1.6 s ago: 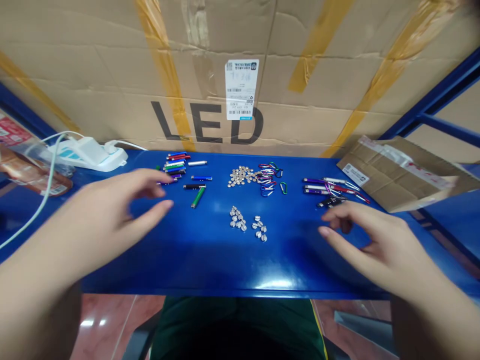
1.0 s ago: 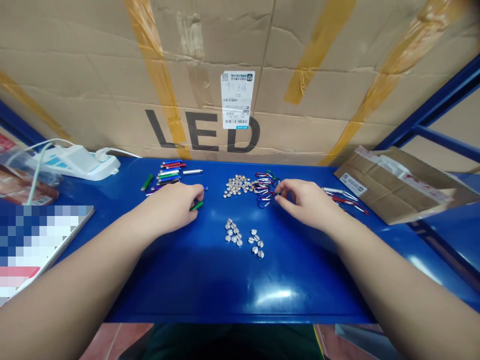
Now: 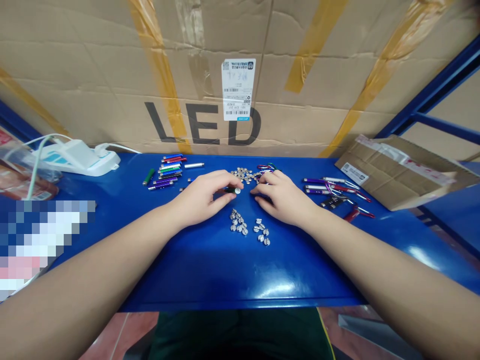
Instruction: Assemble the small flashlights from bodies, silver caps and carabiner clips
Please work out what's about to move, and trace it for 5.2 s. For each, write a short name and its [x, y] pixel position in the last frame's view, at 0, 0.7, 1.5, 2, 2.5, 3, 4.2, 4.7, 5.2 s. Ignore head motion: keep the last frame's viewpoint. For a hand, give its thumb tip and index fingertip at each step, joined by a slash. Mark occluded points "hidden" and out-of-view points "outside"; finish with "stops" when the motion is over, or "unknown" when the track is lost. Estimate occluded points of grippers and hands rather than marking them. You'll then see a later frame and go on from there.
green flashlight body: [233, 189] [231, 196] [236, 196] [243, 202] [243, 203] [236, 195] [250, 198] [248, 203] [241, 204]
silver flashlight cap: [259, 221] [259, 221] [259, 221] [259, 221] [259, 221] [259, 221] [258, 199] [257, 203] [256, 205]
left hand: [234, 193]/[242, 190] [235, 197]/[238, 196] [238, 201]/[244, 195] [246, 205]/[250, 201] [246, 208]/[251, 204] [239, 198]/[244, 195] [257, 201]/[254, 198] [252, 207]/[256, 205] [252, 209]/[254, 207]
right hand: [256, 196]/[251, 194] [257, 204]/[256, 206] [261, 196]/[260, 198] [256, 202]/[259, 200] [250, 206]/[257, 198] [266, 220]/[256, 220] [258, 201]/[258, 199] [256, 201]/[262, 207] [252, 203]/[259, 216]

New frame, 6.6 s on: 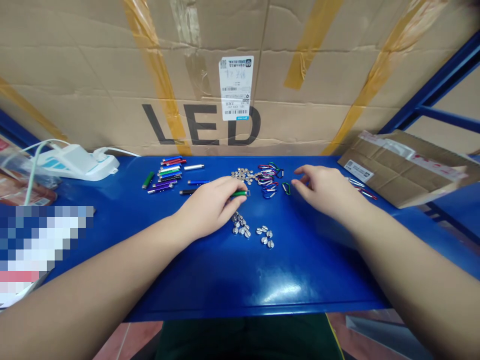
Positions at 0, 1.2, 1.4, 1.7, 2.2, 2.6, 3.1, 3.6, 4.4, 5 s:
green flashlight body: [239, 194] [237, 193] [236, 194] [235, 193] [239, 197] [238, 202] [249, 205] [336, 154] [313, 173] [299, 175]
black flashlight body: [189, 192] [189, 192] [189, 192] [189, 192] [189, 192] [189, 192] [189, 192] hidden hidden [218, 185]
green carabiner clip: [287, 188] [256, 183] [256, 183] [259, 184] [258, 197] [269, 191] [267, 205] [345, 153] [332, 161] hidden
silver flashlight cap: [247, 193] [248, 192] [247, 192] [247, 192] [249, 196] [253, 198] [260, 207] hidden hidden hidden
left hand: [245, 198]/[246, 196] [246, 194]/[248, 195] [246, 193]/[249, 195] [246, 193]/[250, 196] [247, 196]/[249, 200] [246, 202]/[251, 199] [253, 210]/[257, 204] [233, 196]/[236, 192] [199, 185]/[204, 181] [224, 187]/[229, 183]
right hand: [293, 181]/[292, 179] [256, 193]/[261, 199] [255, 193]/[265, 207] [256, 194]/[269, 208] [253, 207]/[268, 220] [278, 175]/[277, 187] [264, 212]/[273, 213] [320, 156]/[329, 156] [331, 166]/[325, 161] [316, 173]/[313, 171]

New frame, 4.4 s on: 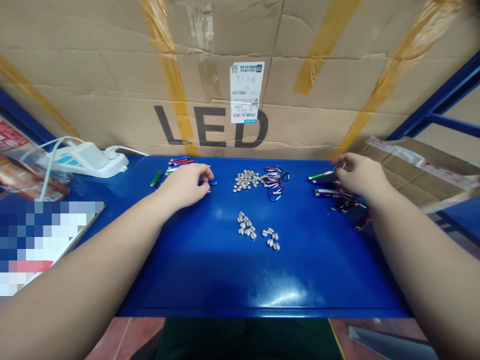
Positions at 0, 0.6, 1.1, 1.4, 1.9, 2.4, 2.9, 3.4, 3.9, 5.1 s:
green flashlight body: [322, 176] [310, 178] stops
black flashlight body: hidden [227, 185] [245, 203] [230, 187] [235, 190] [241, 196] [243, 203] [236, 193] [235, 193] [244, 196]
left hand: [207, 185]/[211, 181] [232, 188]/[236, 183] [251, 207]/[257, 203] [231, 191]/[240, 184] [240, 196]/[251, 189] [245, 202]/[254, 193] [250, 208]/[257, 205] [241, 197]/[245, 195] [240, 196]/[246, 195] [250, 201]/[256, 196]
right hand: [338, 171]/[333, 165] [324, 177]/[320, 175] [265, 207]/[265, 205] [261, 197]/[255, 186] [263, 211]/[261, 213] [267, 202]/[268, 204] [261, 204]/[260, 209] [265, 190]/[258, 183] [257, 199]/[252, 192] [262, 196]/[260, 201]

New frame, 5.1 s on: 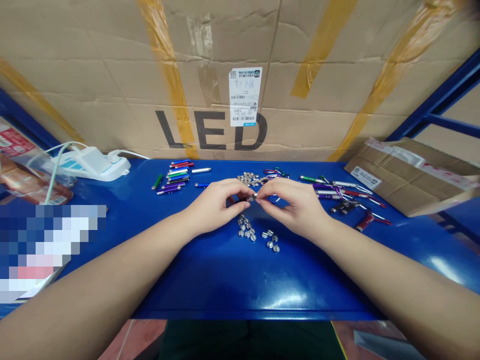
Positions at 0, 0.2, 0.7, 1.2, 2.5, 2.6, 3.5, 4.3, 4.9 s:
black flashlight body: [244, 198] [245, 198] [243, 200] [244, 199] [234, 189] [235, 188] [233, 197] [244, 202] [245, 206]
left hand: [250, 203]/[255, 199] [249, 204]/[256, 199] [250, 204]/[257, 200] [250, 204]/[255, 200] [240, 194]/[242, 193] [240, 195]/[242, 189] [233, 200]/[241, 198] [247, 206]/[251, 201] [253, 210]/[252, 208]
right hand: [261, 198]/[259, 203] [261, 198]/[256, 197] [261, 201]/[259, 203] [260, 203]/[263, 201] [254, 201]/[244, 187] [254, 201]/[245, 189] [264, 204]/[261, 209] [251, 205]/[256, 201] [254, 206]/[261, 202]

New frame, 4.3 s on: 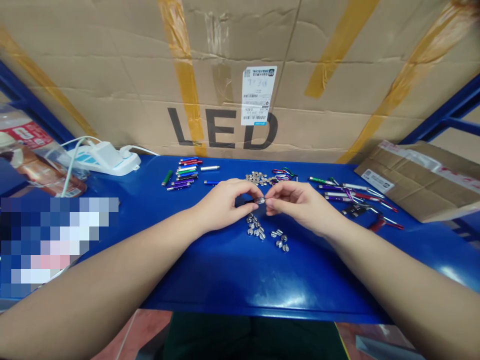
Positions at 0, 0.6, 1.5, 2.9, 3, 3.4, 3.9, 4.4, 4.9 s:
silver flashlight cap: [274, 234] [274, 234] [274, 234] [266, 197] stops
left hand: [256, 205]/[261, 199] [262, 209]/[261, 206] [259, 207]/[265, 198] [264, 201]/[264, 195] [262, 200]/[264, 197] [264, 202]/[265, 197] [267, 211]/[276, 207] [264, 199]/[266, 195] [266, 201]/[268, 197]
right hand: [262, 203]/[266, 200] [266, 204]/[271, 201] [280, 232]/[273, 233] [265, 196]/[268, 194] [264, 194]/[269, 195] [264, 195]/[268, 206] [265, 203]/[281, 208] [266, 196]/[271, 209] [269, 194]/[273, 207]

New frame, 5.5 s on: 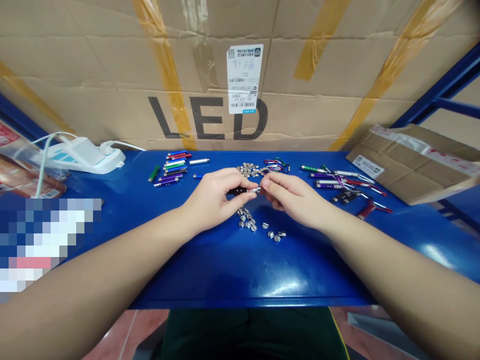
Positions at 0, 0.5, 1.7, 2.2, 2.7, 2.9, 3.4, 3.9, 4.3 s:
black flashlight body: [241, 191] [244, 197] [240, 195] [240, 196] [240, 195] [243, 196] [241, 195] [246, 201] [240, 193]
left hand: [255, 195]/[256, 191] [256, 200]/[256, 198] [255, 201]/[254, 197] [255, 202]/[253, 198] [256, 198]/[252, 196] [257, 201]/[254, 200] [259, 200]/[251, 198] [260, 204]/[252, 206] [252, 196]/[252, 194]
right hand: [258, 182]/[265, 197] [255, 191]/[268, 203] [257, 190]/[261, 201] [255, 193]/[259, 198] [254, 187]/[263, 201] [252, 188]/[265, 202] [261, 197]/[261, 203] [255, 196]/[269, 204] [284, 166]/[280, 170]

